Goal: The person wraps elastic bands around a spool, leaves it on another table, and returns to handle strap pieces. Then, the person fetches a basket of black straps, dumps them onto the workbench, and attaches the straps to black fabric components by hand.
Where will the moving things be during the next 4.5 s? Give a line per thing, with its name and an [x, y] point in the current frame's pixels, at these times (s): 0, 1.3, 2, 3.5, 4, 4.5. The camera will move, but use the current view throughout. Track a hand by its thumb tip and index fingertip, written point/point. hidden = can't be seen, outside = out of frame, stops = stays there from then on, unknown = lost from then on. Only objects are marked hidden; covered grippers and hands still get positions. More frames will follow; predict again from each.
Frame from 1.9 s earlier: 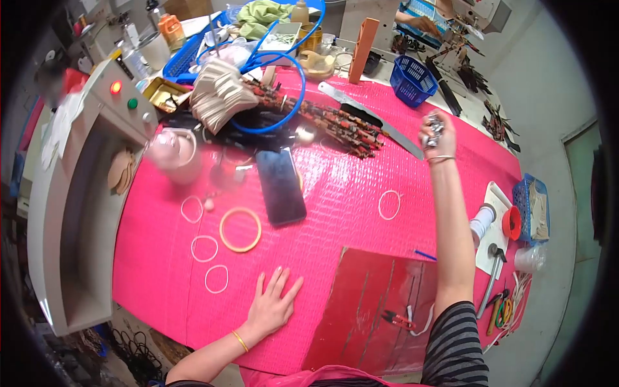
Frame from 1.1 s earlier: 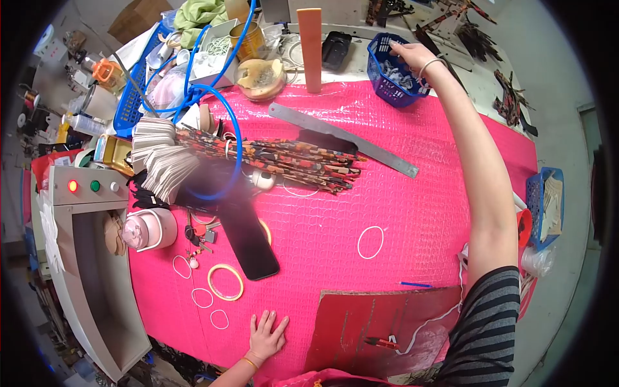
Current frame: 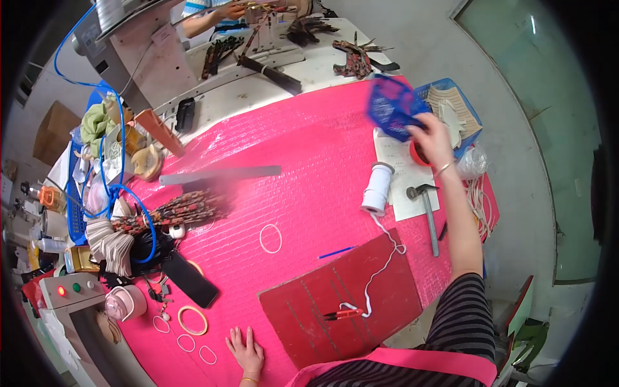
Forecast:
white elastic spool: [377, 188] [372, 182] [279, 298] [196, 381] outside [210, 386]
small round blue basket: [397, 108] [441, 109] stops
left hand: [255, 345]/[248, 331] [263, 341]/[263, 326] [273, 342]/[236, 312] outside outside outside
right hand: [410, 128]/[412, 119] [368, 198]/[385, 181] [322, 329]/[305, 328] [223, 386]/[223, 380] [237, 368]/[240, 368] outside

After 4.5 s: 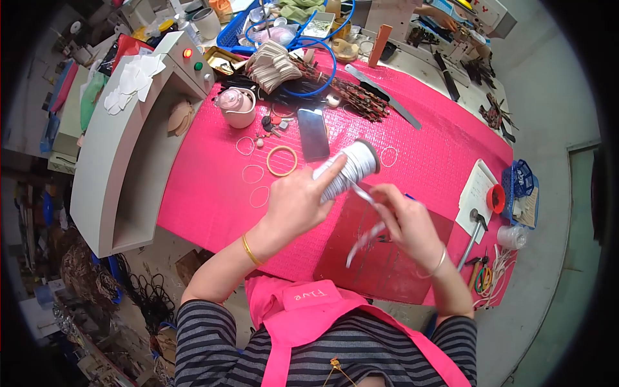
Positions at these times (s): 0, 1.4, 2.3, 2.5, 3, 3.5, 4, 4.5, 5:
white elastic spool: [346, 167] [351, 151] [346, 162] [330, 154] [320, 152] [329, 161] [359, 214] [360, 245] [355, 184]
left hand: [328, 199]/[345, 157] [324, 182]/[345, 145] [314, 179]/[343, 165] [298, 170]/[328, 157] [288, 167]/[322, 161] [292, 170]/[331, 170] [333, 234]/[358, 210] [336, 269]/[355, 219] [331, 210]/[347, 171]
right hand: [379, 205]/[374, 191] [360, 202]/[358, 191] [384, 196]/[377, 206] [377, 209]/[375, 219] [376, 209]/[374, 213] [372, 218]/[370, 224] [354, 195]/[356, 192] [367, 217]/[364, 210] [370, 219]/[372, 205]

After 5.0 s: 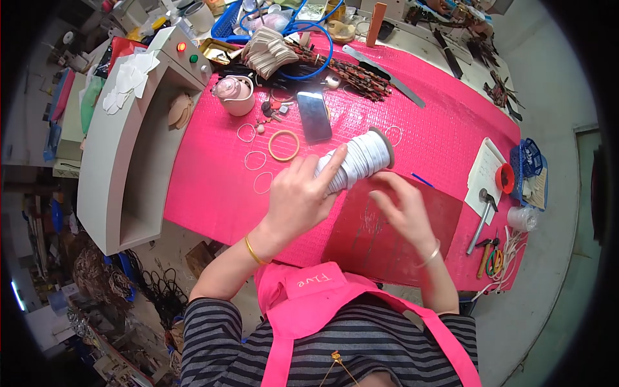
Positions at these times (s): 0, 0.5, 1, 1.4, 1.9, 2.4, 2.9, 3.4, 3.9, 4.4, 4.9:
white elastic spool: [354, 161] [341, 160] [342, 167] [345, 169] [350, 182] [366, 194] [368, 201] [372, 198] [378, 195] stops
left hand: [331, 190]/[344, 147] [343, 190]/[328, 153] [338, 186]/[340, 172] [345, 190]/[341, 170] [337, 195]/[348, 190] [358, 205]/[372, 203] [369, 212]/[369, 209] [374, 209]/[373, 209] [379, 207]/[377, 203] [384, 201]/[384, 198] [388, 202]/[387, 200]
right hand: [372, 197]/[374, 183] [349, 187]/[356, 185] [362, 178]/[364, 176] [355, 198]/[357, 197] [367, 200]/[367, 202] [380, 201]/[383, 204] [381, 212]/[386, 211] [384, 212]/[385, 210] [386, 207]/[387, 200] [392, 205]/[394, 200] [396, 206]/[397, 201]

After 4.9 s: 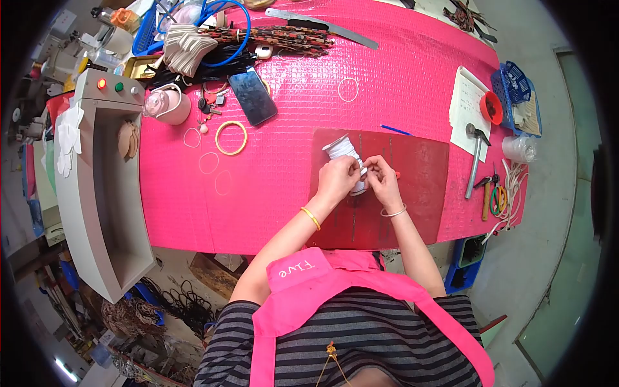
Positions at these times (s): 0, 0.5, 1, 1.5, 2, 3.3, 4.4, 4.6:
white elastic spool: [346, 164] [349, 163] [348, 165] [352, 168] [351, 168] [257, 219] [247, 314] [243, 326]
red thread snips: [398, 174] [398, 174] [398, 174] [398, 174] [398, 174] [324, 95] hidden hidden
left hand: [355, 170]/[354, 168] [361, 168]/[358, 148] [346, 168]/[348, 163] [344, 163]/[344, 160] [344, 162]/[345, 158] [254, 221]/[253, 206] [245, 312]/[245, 307] [242, 327]/[243, 322]
right hand: [366, 171]/[366, 166] [367, 157]/[368, 156] [367, 151]/[365, 152] [362, 165]/[359, 162] [354, 168]/[358, 159] [319, 94]/[313, 93] [201, 259]/[188, 253] [197, 260]/[172, 248]

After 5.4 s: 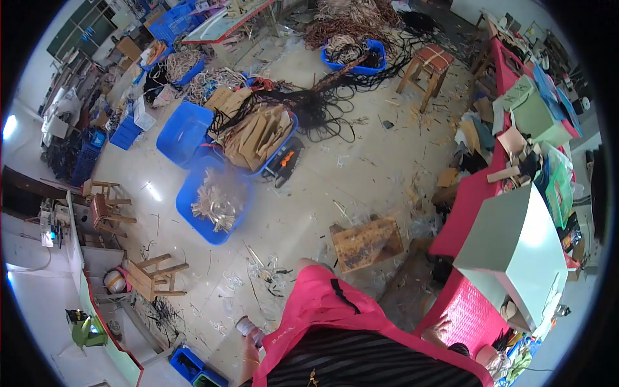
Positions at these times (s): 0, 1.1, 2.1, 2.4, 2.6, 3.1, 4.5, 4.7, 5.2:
white elastic spool: [248, 328] [336, 69] [516, 61] [551, 93] [553, 112] hidden hidden hidden hidden
left hand: [258, 335]/[252, 333] [340, 69]/[335, 69] [518, 62]/[518, 64] [550, 94]/[548, 93] [550, 110]/[552, 111] [533, 87]/[534, 89] [413, 198]/[408, 202] [383, 243]/[379, 247] [402, 293]/[401, 296]
right hand: [424, 326]/[445, 317] [416, 120]/[416, 123] [497, 104]/[496, 108] [493, 85]/[491, 88] [487, 76]/[485, 79] [452, 62]/[449, 63] [317, 141]/[316, 142] [276, 179]/[275, 180] [283, 342]/[285, 342]

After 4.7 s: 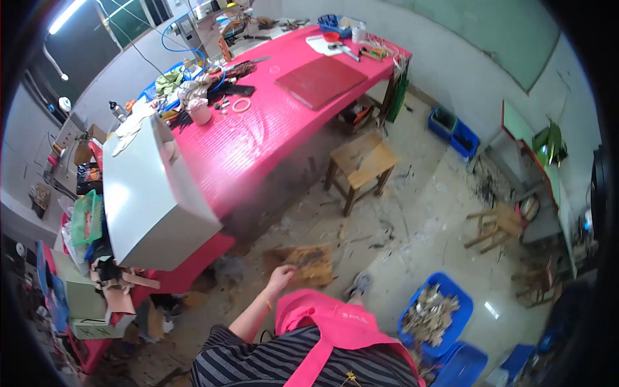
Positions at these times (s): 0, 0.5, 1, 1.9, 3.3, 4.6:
thin white rubber band: hidden hidden [235, 114] [269, 70] hidden hidden
thin white rubber band: hidden hidden [248, 115] [235, 114] hidden hidden
left hand: [293, 274]/[296, 271] [283, 222]/[284, 218] [230, 113]/[222, 113] [230, 110]/[225, 109] [199, 66]/[197, 64] [343, 50]/[345, 50]
right hand: [381, 342]/[381, 340] [397, 187]/[394, 186] [295, 111]/[293, 112] [273, 69]/[273, 67] [293, 72]/[289, 66] [364, 42]/[373, 38]

